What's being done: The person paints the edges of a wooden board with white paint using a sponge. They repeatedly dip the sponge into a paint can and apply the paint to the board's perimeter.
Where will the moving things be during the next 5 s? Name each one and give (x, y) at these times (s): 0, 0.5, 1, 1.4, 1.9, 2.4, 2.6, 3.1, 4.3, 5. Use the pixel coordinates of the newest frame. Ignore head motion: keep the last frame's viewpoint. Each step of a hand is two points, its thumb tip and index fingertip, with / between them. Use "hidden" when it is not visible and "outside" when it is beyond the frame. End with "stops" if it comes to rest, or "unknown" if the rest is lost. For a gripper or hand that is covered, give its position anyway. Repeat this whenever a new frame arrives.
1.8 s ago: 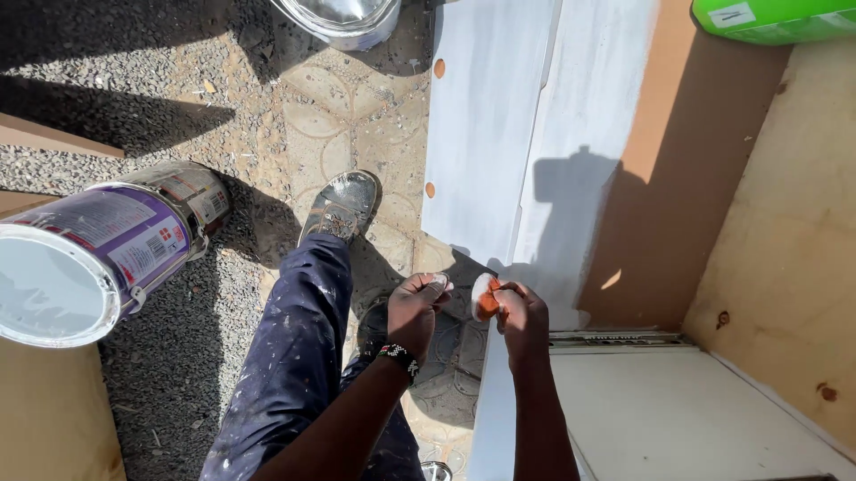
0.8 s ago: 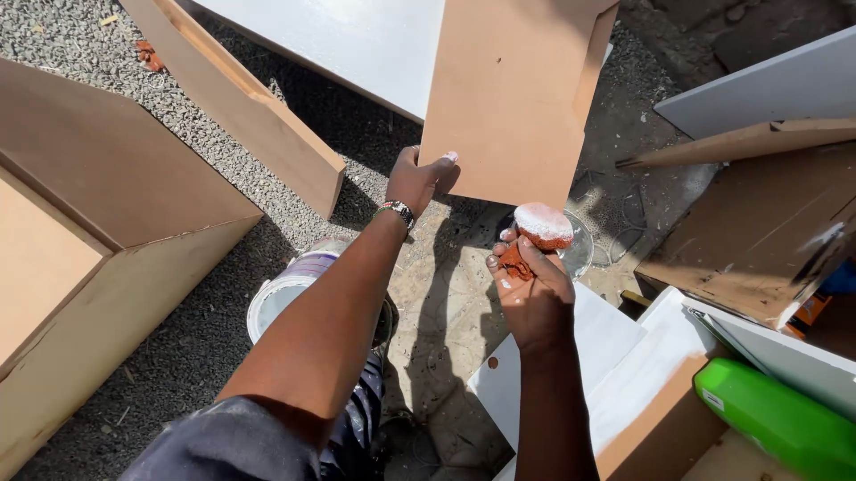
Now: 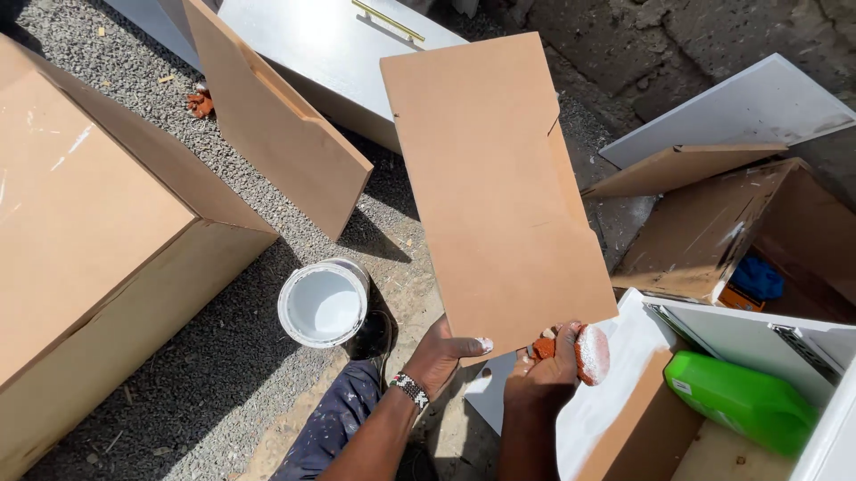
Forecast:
orange paint-covered sponge: (583, 353) (501, 368) (241, 217) (243, 234) (233, 297) (86, 340) (63, 353) outside (299, 264) (318, 332)
wooden board with hinge holes and handle notch: (495, 194) (322, 292) (90, 266) (79, 246) (78, 247) outside outside outside (46, 235) (98, 261)
left hand: (490, 347)/(490, 305) (242, 349)/(235, 324) (69, 361)/(104, 354) (104, 351)/(107, 352) (73, 314)/(144, 325) (51, 323)/(83, 322) (22, 318)/(37, 333) outside (20, 152)/(26, 161) (250, 358)/(238, 378)
right hand: (570, 326)/(570, 331) (473, 339)/(484, 353) (203, 217)/(227, 213) (206, 225)/(249, 220) (200, 285)/(228, 285) (67, 343)/(87, 299) (60, 351)/(54, 298) outside (270, 262)/(289, 269) (325, 324)/(321, 339)

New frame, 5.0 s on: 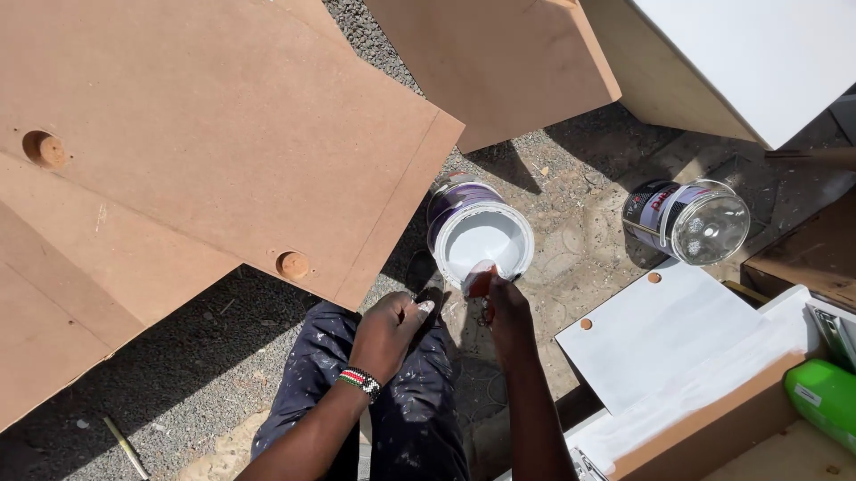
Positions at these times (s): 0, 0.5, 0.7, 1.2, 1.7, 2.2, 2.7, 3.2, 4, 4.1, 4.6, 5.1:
orange paint-covered sponge: (480, 279) (473, 232) (477, 220) (473, 225) (480, 237) (472, 240) (464, 238) (478, 238) (504, 247) (486, 245) (378, 278) (379, 272)
wooden board with hinge holes and handle notch: (227, 114) (227, 114) (227, 114) (227, 114) (227, 114) (227, 114) (227, 114) (227, 114) (227, 114) (227, 114) (210, 99) (207, 91)
left hand: (421, 305)/(408, 324) (427, 269)/(429, 288) (421, 277)/(425, 293) (430, 273)/(430, 259) (434, 271)/(427, 247) (436, 269)/(430, 244) (434, 263)/(431, 241) (437, 267)/(433, 243) (450, 277)/(457, 279) (410, 220)/(403, 240) (357, 132)/(299, 68) (358, 122)/(300, 61)
right hand: (495, 276)/(480, 286) (478, 235)/(480, 222) (478, 226)/(483, 217) (486, 229)/(494, 223) (484, 235)/(481, 232) (474, 235)/(476, 235) (471, 231)/(468, 234) (481, 219)/(475, 227) (503, 261)/(499, 243) (493, 247)/(482, 237) (387, 283)/(388, 272) (388, 276)/(385, 272)

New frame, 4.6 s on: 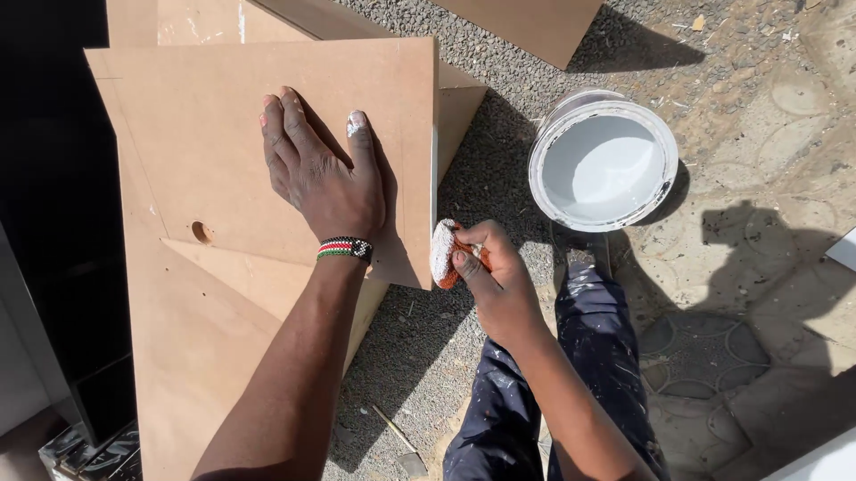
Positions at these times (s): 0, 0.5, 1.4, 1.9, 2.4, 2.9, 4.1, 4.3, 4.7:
orange paint-covered sponge: (448, 254) (446, 248) (458, 264) (447, 281) (448, 240) (453, 238) (415, 3) (429, 289) (428, 74)
wooden board with hinge holes and handle notch: (281, 154) (282, 145) (285, 143) (281, 141) (278, 139) (274, 134) (258, 147) (250, 150) (250, 153)
left hand: (356, 121)/(287, 94) (350, 112)/(286, 87) (359, 111)/(286, 87) (358, 114)/(284, 88) (366, 112)/(286, 86) (375, 112)/(290, 86) (359, 116)/(291, 90) (352, 117)/(294, 90) (368, 114)/(293, 88)
right hand: (458, 256)/(457, 244) (458, 249)/(455, 245) (472, 272)/(467, 256) (459, 282)/(459, 276) (459, 238)/(459, 230) (463, 222)/(466, 218) (413, 2)/outside (442, 307)/(433, 305) (450, 78)/(420, 84)

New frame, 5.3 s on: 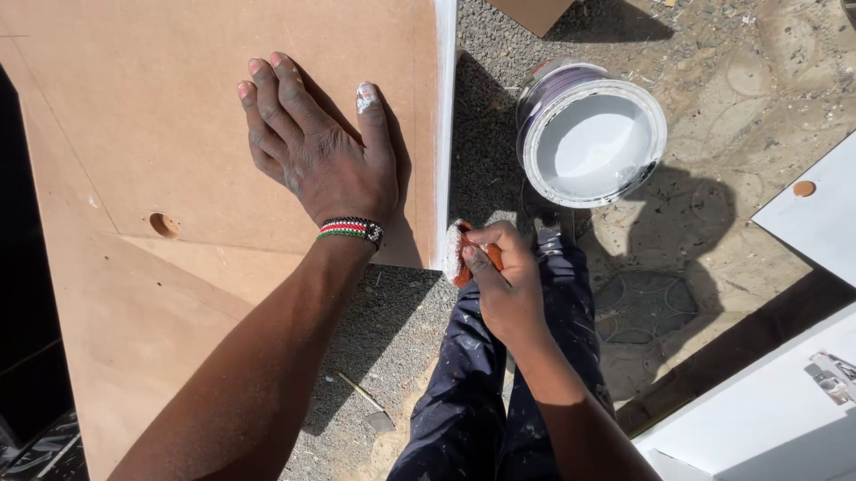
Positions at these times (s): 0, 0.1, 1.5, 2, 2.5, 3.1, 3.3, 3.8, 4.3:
orange paint-covered sponge: (461, 254) (464, 193) (466, 10) (442, 70) (418, 132) (447, 247) (455, 276) (472, 12) (455, 295)
wooden board with hinge holes and handle notch: (241, 127) (247, 130) (262, 120) (241, 118) (242, 127) (258, 119) (261, 117) (265, 115) (257, 112)
right hand: (470, 236)/(472, 232) (473, 181)/(475, 177) outside unknown

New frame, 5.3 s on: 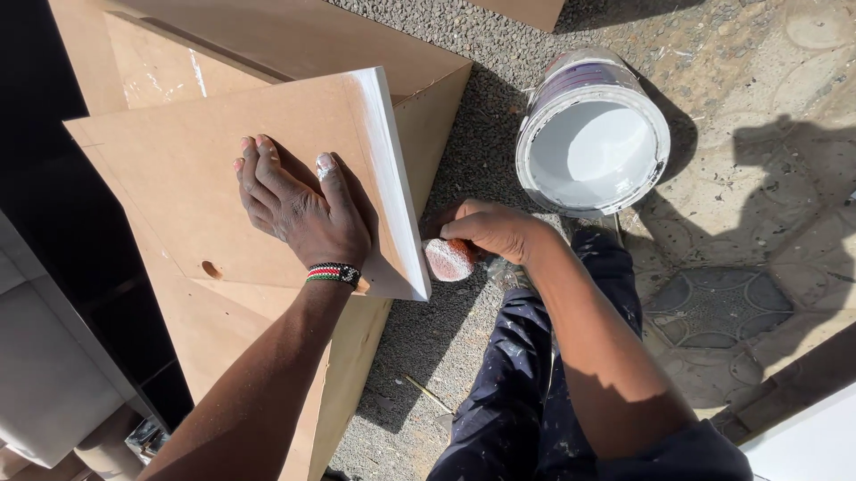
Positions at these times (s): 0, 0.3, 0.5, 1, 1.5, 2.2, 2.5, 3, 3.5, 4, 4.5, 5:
orange paint-covered sponge: (449, 258) (468, 151) (466, 181) (434, 138) (448, 286) (453, 275) (427, 173) (464, 144) (446, 299) (465, 134) (364, 106) (519, 229)
wooden board with hinge holes and handle notch: (265, 187) (264, 188) (267, 182) (259, 188) (263, 189) (263, 187) (260, 188) (263, 189) (267, 189) (278, 197) (279, 177) (308, 179)
left hand: (323, 166)/(264, 143) (329, 164)/(272, 148) (333, 167)/(276, 154) (350, 194)/(286, 166) (347, 189)/(283, 163) (349, 188)/(285, 163) (348, 188)/(282, 163) (347, 192)/(285, 165) (347, 190)/(287, 165) (361, 197)/(297, 171) (360, 188)/(287, 168) (305, 129)/(241, 141)
right hand: (441, 228)/(444, 238) (487, 134)/(472, 153) (486, 178)/(460, 190) (428, 119)/(424, 128) (451, 274)/(446, 272) (461, 264)/(466, 256) (440, 171)/(449, 165) (477, 150)/(464, 133) (439, 286)/(427, 284) (476, 114)/(468, 119) (367, 82)/(368, 90) (543, 248)/(539, 201)

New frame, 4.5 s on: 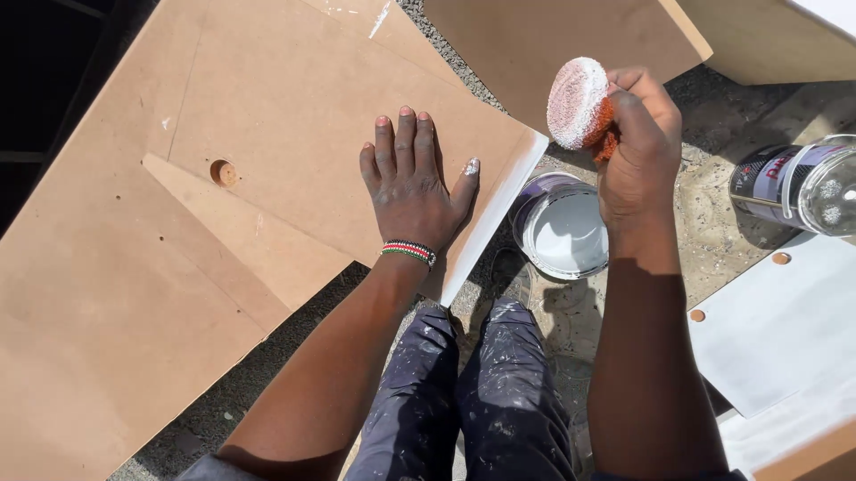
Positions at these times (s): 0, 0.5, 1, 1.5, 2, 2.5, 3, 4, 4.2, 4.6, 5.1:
orange paint-covered sponge: (583, 107) (553, 255) (567, 260) (563, 219) (565, 232) (552, 243) (543, 236) (559, 216) (558, 219) (559, 233) (552, 241)
wooden board with hinge holes and handle notch: (328, 127) (350, 144) (331, 159) (325, 199) stops
left hand: (473, 166)/(424, 119) (458, 99)/(385, 76) (485, 158)/(476, 109) (521, 263)/(507, 270) (514, 249)/(515, 228) (516, 257)/(517, 231) (515, 256)/(515, 230) (501, 253)/(498, 256) (499, 253)/(499, 254) (499, 254)/(506, 255) (519, 249)/(521, 238)
right hand: (604, 94)/(597, 99) (574, 272)/(572, 240) (575, 251)/(580, 253) (566, 218)/(573, 211) (577, 230)/(570, 234) (559, 231)/(552, 226) (549, 230)/(553, 223) (563, 219)/(567, 217) (569, 219)/(566, 223) (567, 239)/(566, 229) (558, 235)/(553, 231)

